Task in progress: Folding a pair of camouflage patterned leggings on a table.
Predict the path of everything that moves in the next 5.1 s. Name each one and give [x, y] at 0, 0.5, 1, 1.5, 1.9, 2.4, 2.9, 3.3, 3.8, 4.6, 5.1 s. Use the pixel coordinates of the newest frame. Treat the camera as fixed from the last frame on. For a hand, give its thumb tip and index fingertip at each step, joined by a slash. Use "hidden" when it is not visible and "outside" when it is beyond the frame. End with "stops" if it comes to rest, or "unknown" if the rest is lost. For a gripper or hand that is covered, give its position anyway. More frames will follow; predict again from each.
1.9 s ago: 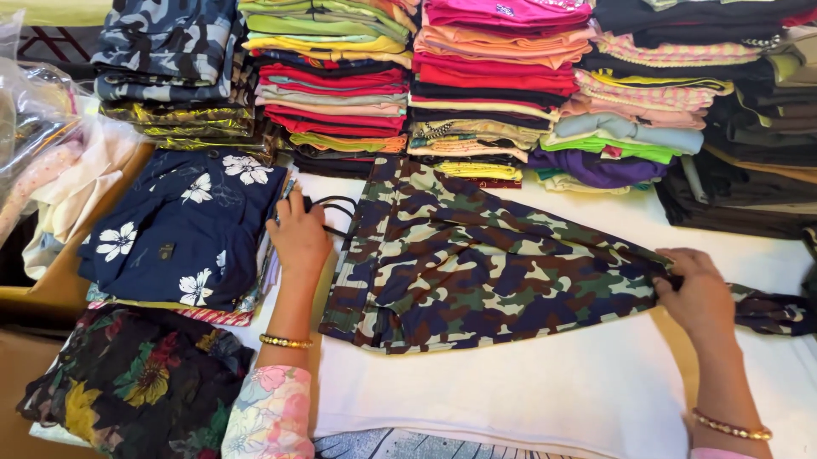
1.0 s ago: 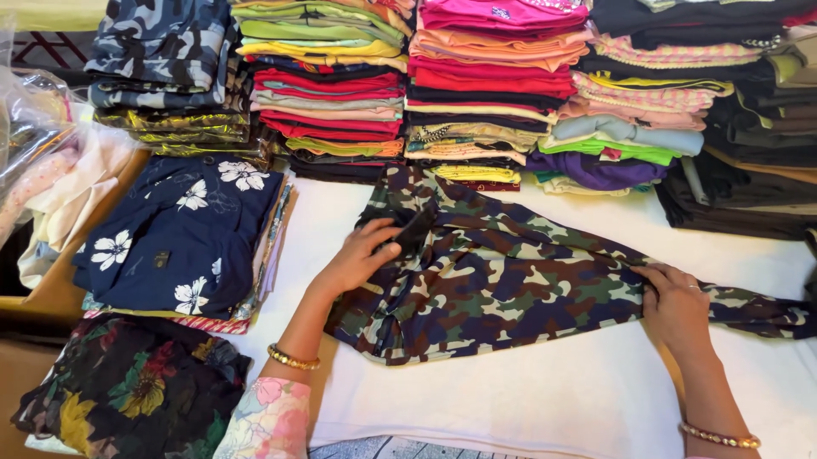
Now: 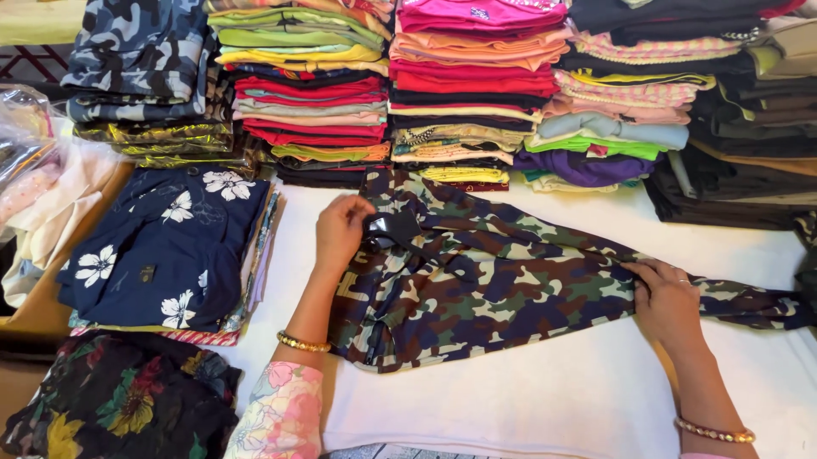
green and brown camouflage leggings: [504, 278] [499, 277] [504, 276] [493, 280] [490, 274] [491, 276] [489, 271] [486, 264] [510, 289] [497, 287] [501, 287]
left hand: [365, 216]/[374, 212] [354, 237]/[348, 213] [363, 241]/[346, 206] [330, 236]/[322, 203] [331, 238]/[320, 206] [332, 235]/[321, 206] [337, 203]/[313, 180] [311, 174]/[307, 161] [289, 322]/[318, 301] [312, 368]/[328, 330] [331, 359]/[352, 321]
right hand: [639, 286]/[626, 264] [639, 285]/[627, 264] [735, 315]/[730, 277] [777, 282]/[786, 267] [750, 293]/[757, 268] [624, 238]/[631, 226] [644, 222]/[646, 215] [661, 218]/[667, 213] [667, 297]/[654, 284] [682, 288]/[677, 279] [686, 285]/[670, 271]

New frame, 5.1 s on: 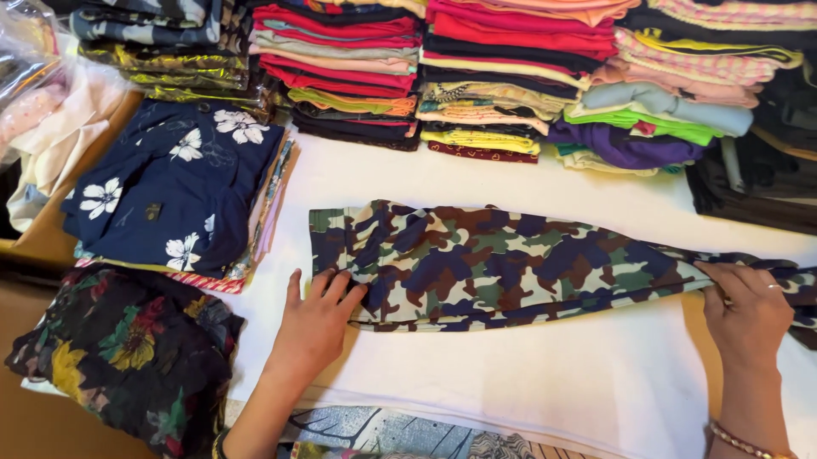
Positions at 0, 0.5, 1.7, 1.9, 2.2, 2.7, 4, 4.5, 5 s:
green and brown camouflage leggings: [517, 268] [514, 265] [535, 243] [528, 244] [518, 241] [455, 240] [447, 235] [465, 233] [484, 235]
left hand: [334, 321]/[359, 285] [274, 248]/[297, 224] [308, 255]/[330, 242] [306, 272]/[331, 248] [417, 259]/[429, 221] [387, 191]/[420, 190] [385, 211]/[388, 172] [519, 208]/[544, 128] [471, 231]/[478, 179]
right hand: [715, 287]/[700, 271] [728, 287]/[727, 273] [806, 280]/outside [813, 277]/outside outside [517, 301]/[492, 286] [565, 261]/[559, 242] [474, 281]/[484, 253] [575, 267]/[591, 245]

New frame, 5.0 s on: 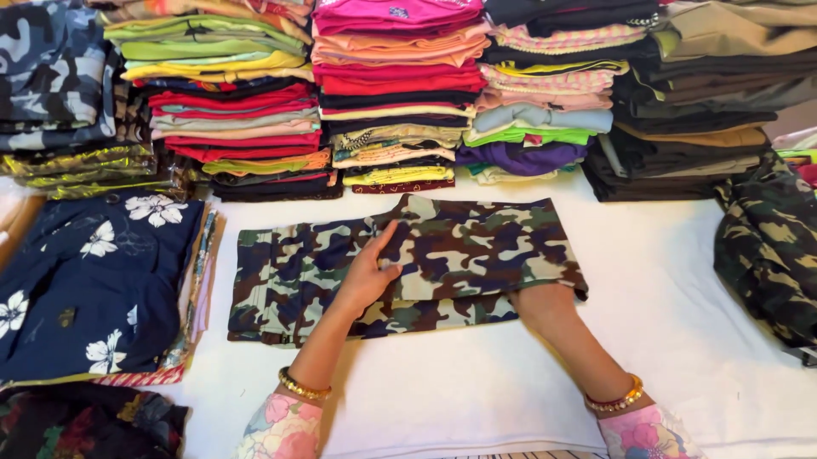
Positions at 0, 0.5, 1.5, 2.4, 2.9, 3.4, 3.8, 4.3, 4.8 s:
green and brown camouflage leggings: [415, 268] [406, 270] [405, 272] [399, 273] [385, 277] [373, 283] [380, 278] [380, 277] [370, 284]
left hand: [401, 267]/[397, 217] [371, 263]/[359, 230] [369, 258]/[357, 263] [353, 267]/[353, 234] [286, 286]/[280, 248] [290, 271]/[280, 240] [341, 285]/[321, 246] [313, 272]/[295, 244] [263, 254]/[276, 246]
right hand: [504, 279]/[512, 255] [483, 308]/[480, 302] [491, 299]/[481, 292] [489, 298]/[481, 296] [499, 289]/[490, 281] [474, 284]/[471, 270] [431, 280]/[432, 237] [480, 258]/[496, 222] [472, 262]/[474, 218]

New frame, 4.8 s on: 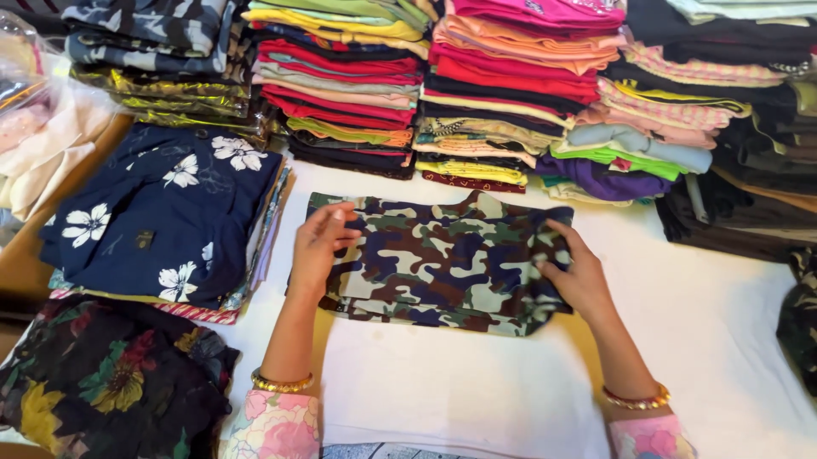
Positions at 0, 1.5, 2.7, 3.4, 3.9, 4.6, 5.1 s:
green and brown camouflage leggings: [431, 263] [385, 229] [431, 265] stops
left hand: [338, 210]/[350, 205] [357, 193]/[353, 185] [436, 252]/[429, 219] [410, 232]/[415, 214] [415, 253]/[422, 226] [387, 317]/[423, 288] [437, 260]/[434, 235]
right hand: [536, 264]/[548, 221] [542, 275]/[542, 254] [434, 325]/[435, 278] [500, 281]/[464, 262] [500, 313]/[452, 294] [476, 326]/[452, 289] [441, 283]/[443, 232]

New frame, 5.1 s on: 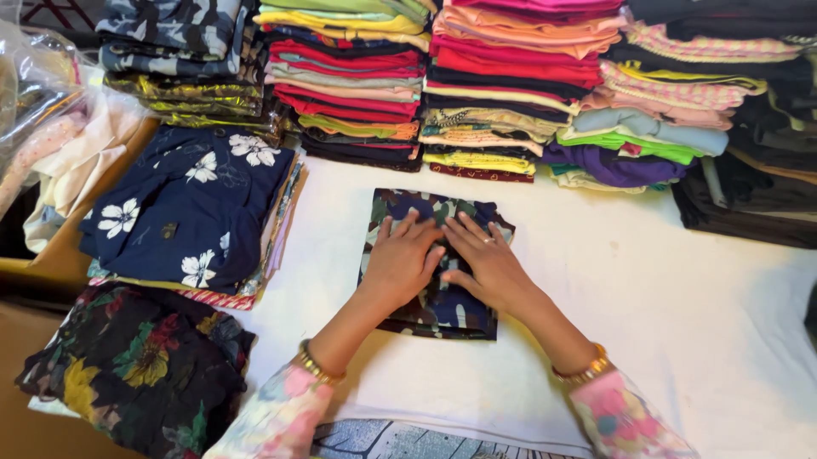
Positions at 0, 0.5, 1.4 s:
left hand: [440, 257]/[438, 234] [443, 264]/[434, 230] [395, 303]/[355, 291]
right hand: [444, 280]/[447, 231] [462, 264]/[477, 222] [485, 245]/[515, 197]

